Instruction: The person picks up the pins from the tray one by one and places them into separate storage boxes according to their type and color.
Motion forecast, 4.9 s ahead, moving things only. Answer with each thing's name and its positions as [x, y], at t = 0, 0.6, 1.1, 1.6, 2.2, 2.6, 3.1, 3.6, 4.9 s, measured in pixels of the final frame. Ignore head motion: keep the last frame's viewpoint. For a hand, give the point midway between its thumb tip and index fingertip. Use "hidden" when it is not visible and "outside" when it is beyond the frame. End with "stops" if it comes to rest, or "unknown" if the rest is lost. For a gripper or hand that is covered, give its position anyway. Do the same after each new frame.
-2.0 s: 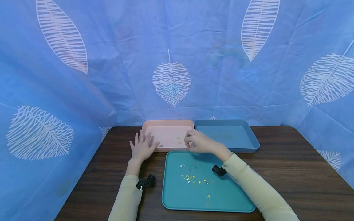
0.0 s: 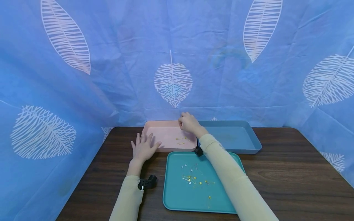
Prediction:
gold pin: [194, 177] [194, 177] [194, 177] [194, 177] [194, 177] [194, 177] [194, 177] [193, 177] [188, 156]
right hand: [186, 126] [188, 128] [191, 131] [193, 138] [195, 155] [196, 169] [199, 178] [199, 177] [193, 157]

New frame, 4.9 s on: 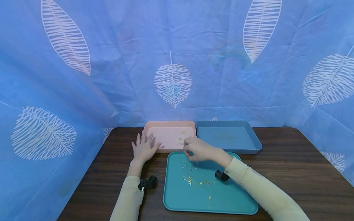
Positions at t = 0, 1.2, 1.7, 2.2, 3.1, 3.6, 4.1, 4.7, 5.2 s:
gold pin: [189, 157] [182, 136] [177, 134] [176, 134] [176, 138] stops
right hand: [193, 157] [187, 137] [183, 134] [182, 132] [181, 134] [181, 138] [182, 148] [186, 165] [188, 176]

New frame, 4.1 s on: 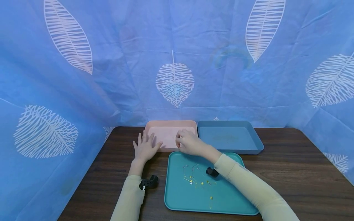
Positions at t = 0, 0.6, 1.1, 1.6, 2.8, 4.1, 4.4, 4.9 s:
gold pin: [189, 180] [189, 180] [189, 180] [187, 178] [187, 174] [179, 149] [179, 143] [177, 139]
right hand: [183, 147] [188, 164] [189, 176] [190, 178] [193, 173] [185, 149] [184, 142] [182, 139]

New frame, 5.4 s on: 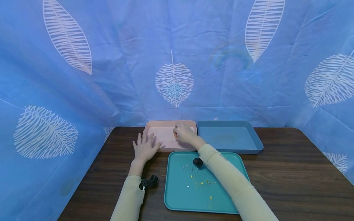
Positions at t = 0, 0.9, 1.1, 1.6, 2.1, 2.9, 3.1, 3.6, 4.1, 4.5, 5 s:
gold pin: [192, 176] [192, 176] [192, 176] [192, 176] [192, 176] [192, 176] [192, 178] [193, 178] [188, 165] [182, 151] [179, 142]
right hand: [182, 137] [184, 138] [186, 139] [192, 146] [195, 162] [197, 178] [198, 179] [198, 177] [192, 164] [188, 153] [184, 142]

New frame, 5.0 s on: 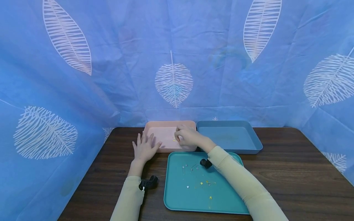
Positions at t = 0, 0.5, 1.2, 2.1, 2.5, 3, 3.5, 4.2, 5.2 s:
gold pin: [179, 142] [172, 136] [171, 135] [173, 139] stops
right hand: [183, 142] [178, 138] [175, 136] [185, 140] [191, 143] [199, 151] [204, 166] [204, 183] [206, 184]

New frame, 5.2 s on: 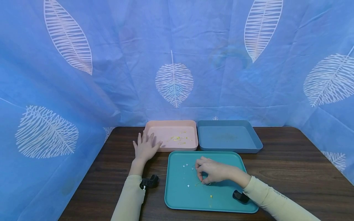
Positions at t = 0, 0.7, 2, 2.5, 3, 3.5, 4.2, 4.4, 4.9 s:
gold pin: [202, 182] [202, 182] [191, 143] [188, 138] stops
right hand: [207, 183] [206, 180] [195, 143] [193, 137] [192, 136] [198, 138] [210, 145] [213, 149] [217, 161]

